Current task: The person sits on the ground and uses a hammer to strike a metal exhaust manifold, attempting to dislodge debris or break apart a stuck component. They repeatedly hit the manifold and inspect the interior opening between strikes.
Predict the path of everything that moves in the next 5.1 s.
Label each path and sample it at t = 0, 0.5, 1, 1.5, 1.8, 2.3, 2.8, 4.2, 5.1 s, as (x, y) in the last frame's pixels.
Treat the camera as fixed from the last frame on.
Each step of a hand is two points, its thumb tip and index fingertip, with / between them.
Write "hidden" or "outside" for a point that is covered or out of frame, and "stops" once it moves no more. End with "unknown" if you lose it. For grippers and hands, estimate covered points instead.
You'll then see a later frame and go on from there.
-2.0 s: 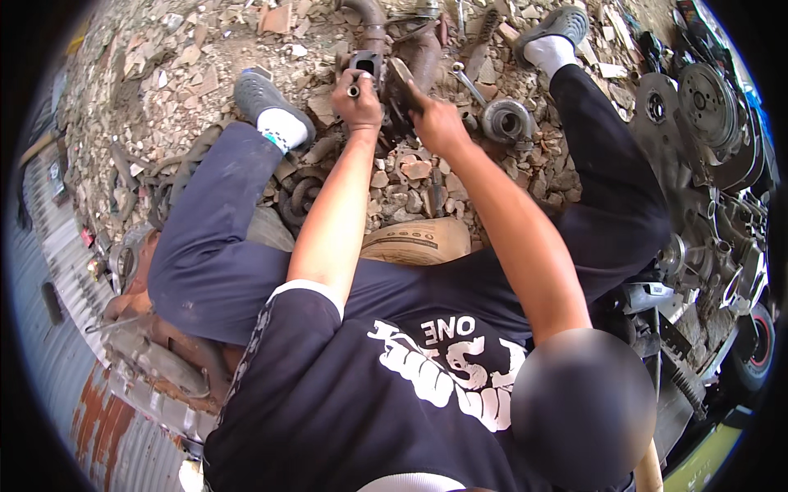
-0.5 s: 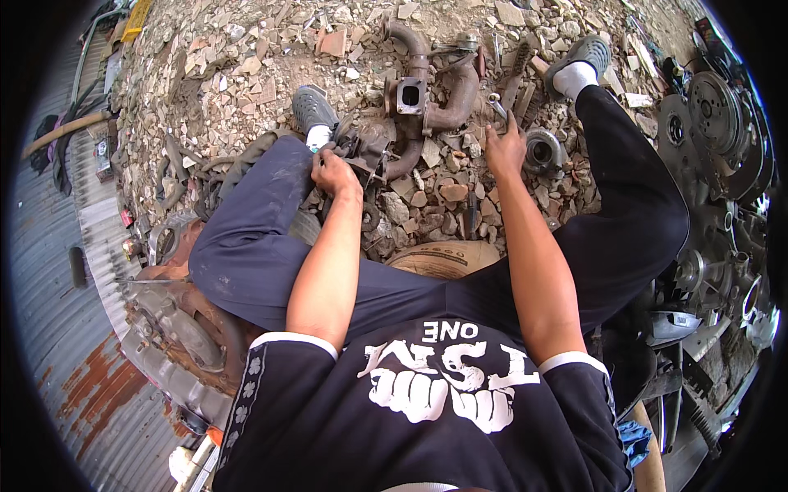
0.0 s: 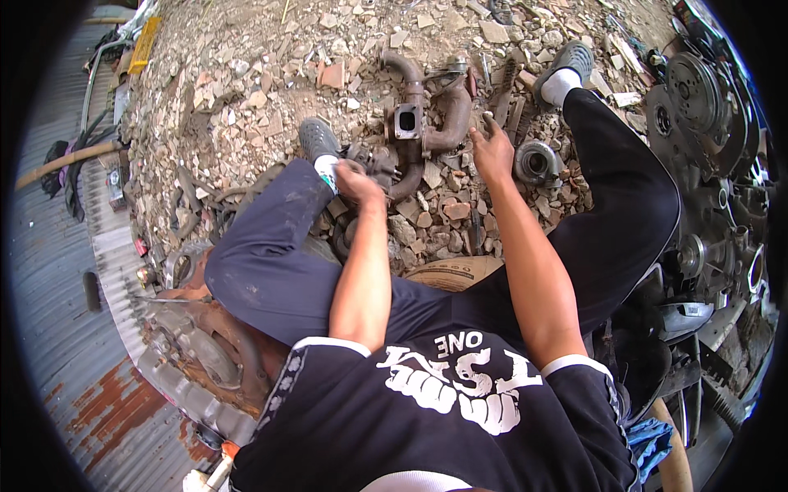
small hammer: (490, 125) (487, 118) (493, 123) (490, 122) (481, 127) (504, 115) (528, 101) (462, 174) (455, 215)
rusty turbocharger with exposed impeller: (372, 167) (421, 168) (436, 187) (405, 173) (405, 173) (405, 173) (439, 178) (444, 191) (463, 188)
tubular metal socket tool: hidden hidden hidden (353, 131) (373, 109) hidden hidden hidden (435, 164)
left hand: (334, 163)/(353, 169) (440, 197)/(435, 200) (456, 219)/(449, 222) (351, 124)/(362, 143) (371, 102)/(370, 106) (461, 122)/(457, 133) (494, 203)/(490, 200) (437, 181)/(427, 173) (440, 162)/(438, 162)
right hand: (472, 128)/(487, 115) (474, 118)/(486, 105) (484, 122)/(496, 112) (477, 122)/(488, 111) (466, 131)/(475, 120) (490, 117)/(494, 106) (512, 99)/(515, 86) (465, 205)/(469, 210) (448, 223)/(457, 223)

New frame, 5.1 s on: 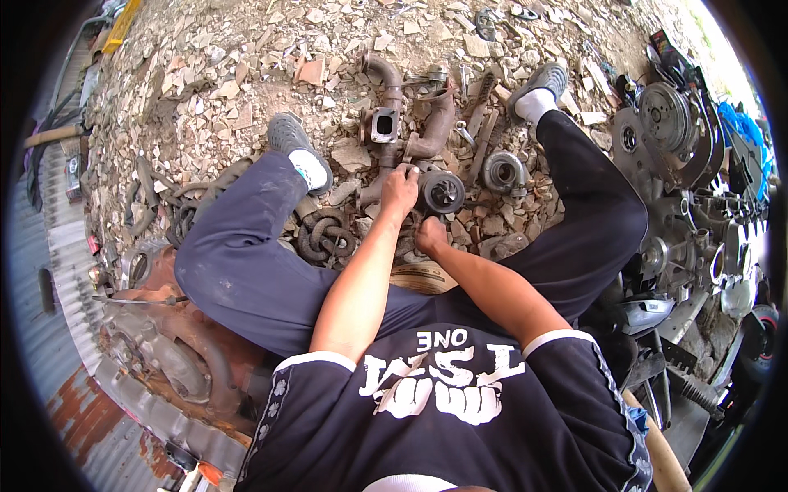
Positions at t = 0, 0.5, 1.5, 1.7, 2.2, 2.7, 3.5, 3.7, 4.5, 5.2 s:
small hammer: (422, 220) (432, 207) (485, 82) (467, 92) (456, 84) (452, 36) (473, 43) (498, 53) (577, 68) (568, 58)
tubular metal socket tool: (409, 169) (410, 142) (388, 37) hidden hidden hidden (410, 10) (430, 23) (365, 74) (375, 64)
reddish folded sandpaper: (449, 89) (449, 89) (449, 89) (449, 89) (450, 81) (430, 24) (486, 23) (505, 41) (413, 64) (419, 56)
left hand: (415, 167)/(411, 167) (424, 144)/(417, 140) (390, 61)/(378, 44) (383, 72)/(367, 55) (381, 70)/(366, 60) (407, 51)/(393, 33) (457, 16)/(443, 16) (470, 31)/(458, 27) (393, 79)/(384, 71) (400, 74)/(392, 67)
right hand: (415, 228)/(423, 228) (429, 221)/(440, 218) (466, 93)/(480, 92) (462, 105)/(468, 99) (448, 94)/(461, 94) (434, 29)/(447, 31) (453, 57)/(459, 36) (458, 63)/(473, 42) (562, 74)/(574, 78) (562, 62)/(562, 64)

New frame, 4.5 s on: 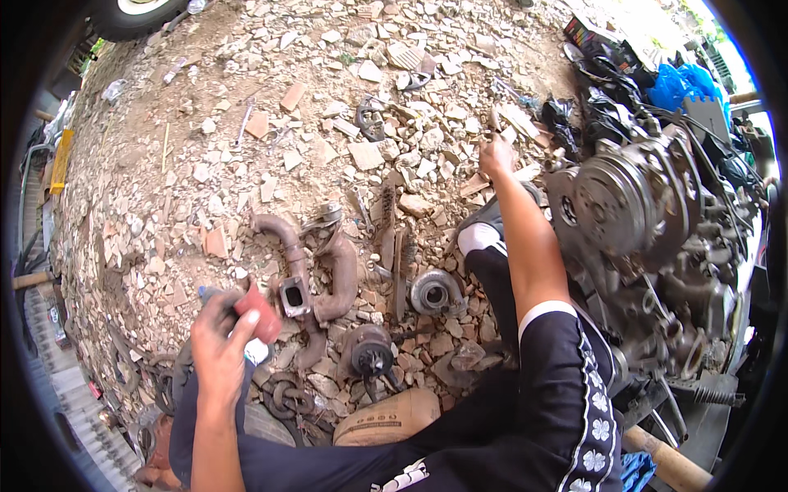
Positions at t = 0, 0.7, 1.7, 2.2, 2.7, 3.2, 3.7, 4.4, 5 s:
small hammer: (495, 124) (480, 120) (456, 311) (402, 284) (410, 316) (398, 314) (402, 319) (411, 322) (409, 324)
left hand: (255, 316)/(246, 299) (256, 314)/(250, 296) (316, 338)/(294, 319) (350, 345)/(345, 348) (361, 342)/(357, 339) (357, 355)/(349, 346) (364, 349)/(344, 346) stops
right hand: (479, 141)/(494, 137) (474, 129)/(476, 130) (446, 324)/(446, 299) (399, 293)/(410, 284) (396, 325)/(405, 316) (386, 328)/(396, 318) (390, 330)/(402, 322) (395, 328)/(402, 322) (393, 331)/(402, 329)

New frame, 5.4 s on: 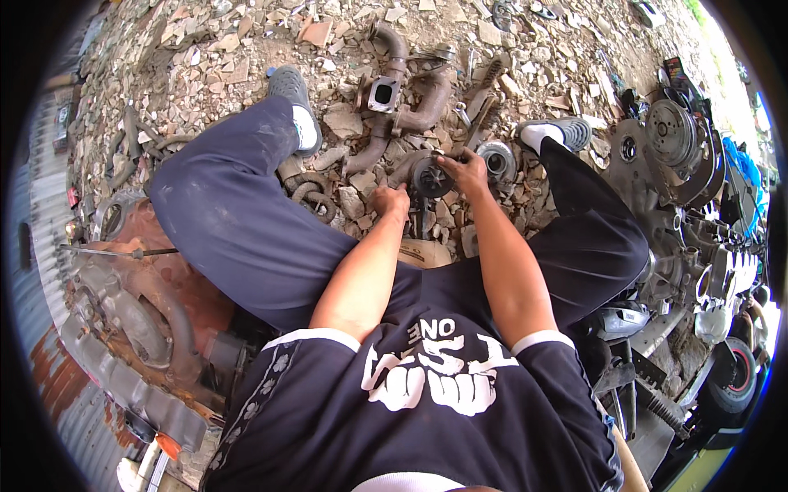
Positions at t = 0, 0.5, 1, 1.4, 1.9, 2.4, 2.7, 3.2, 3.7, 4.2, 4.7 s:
small hammer: (454, 156) (452, 149) (469, 165) (460, 160) (474, 146) (451, 134) (451, 136) (448, 131) (457, 132) (435, 138) (423, 140)
rusty turbocharger with exposed impeller: (426, 176) (425, 173) (438, 178) (430, 174) (432, 160) (380, 151) (384, 161) (409, 155) (391, 138) (376, 135) (366, 144)
tubular metal socket tool: hidden hidden hidden hidden (396, 153) (336, 155) (353, 161) (374, 165) (354, 138) (334, 131) (324, 143)
left hand: (407, 184)/(389, 184) (372, 141)/(359, 145) (396, 178)/(384, 183) (423, 194)/(406, 199) (402, 163)/(402, 176) (352, 158)/(354, 161) (351, 157)/(354, 160) (375, 161)/(377, 167) (359, 136)/(356, 148) (346, 131)/(338, 130) (340, 136)/(322, 149)
right hand: (442, 156)/(448, 157) (435, 149)/(441, 149) (453, 165)/(459, 165) (446, 160)/(454, 162) (457, 135)/(466, 141) (438, 130)/(446, 134) (436, 133)/(446, 138) (437, 125)/(448, 131) (444, 125)/(452, 133) (427, 134)/(427, 134) (406, 137)/(407, 134)

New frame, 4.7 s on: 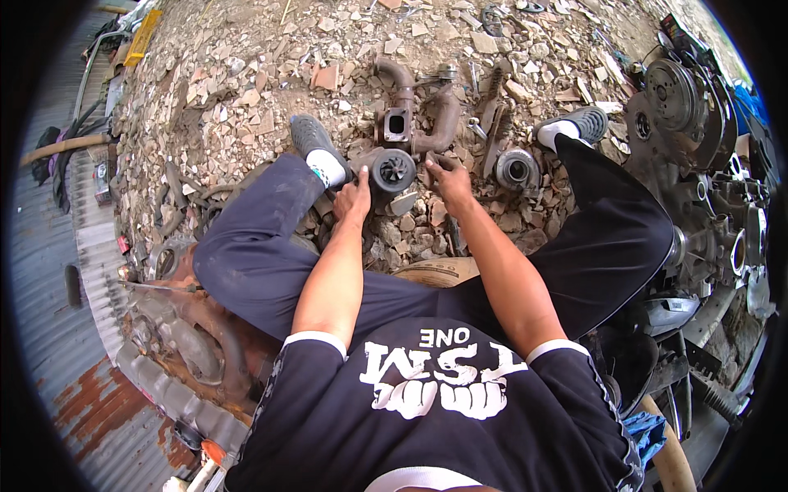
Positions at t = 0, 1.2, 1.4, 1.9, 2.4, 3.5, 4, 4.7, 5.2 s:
small hammer: (443, 161) (435, 165) (432, 172) (427, 162) (428, 162) (436, 141) (435, 136) (431, 153) (424, 140)
rusty turbocharger with exposed impeller: (389, 173) (396, 162) (397, 158) (390, 162) (391, 163) (397, 158) (399, 156) (394, 160) (390, 157)
tubular metal socket tool: (353, 177) (359, 152) (358, 157) (352, 163) hidden hidden hidden hidden hidden
left hand: (366, 169)/(354, 184) (368, 153)/(361, 173) (360, 155)/(355, 178) (362, 159)/(355, 175) (362, 162)/(358, 177) (366, 157)/(362, 171) (366, 156)/(362, 171) (365, 159)/(360, 172) (366, 164)/(358, 177)
right hand: (426, 161)/(428, 158) (418, 156)/(423, 162) (410, 166)/(416, 175) (409, 156)/(419, 161) (410, 154)/(420, 159) (419, 140)/(428, 143) (416, 137)/(428, 142) (413, 150)/(424, 154) (403, 140)/(417, 147)

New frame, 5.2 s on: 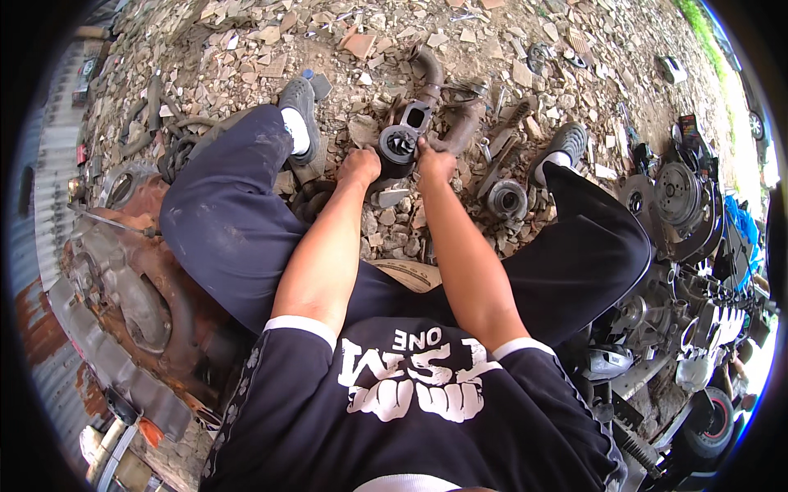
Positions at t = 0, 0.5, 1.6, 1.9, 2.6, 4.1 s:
small hammer: (437, 145) (449, 148) (446, 150) (436, 167) (440, 167) hidden
right hand: (418, 137)/(426, 148) (422, 144)/(430, 152) (428, 144)/(435, 155) (422, 152)/(426, 164) (440, 160)/(439, 169) (413, 167)/(400, 153)

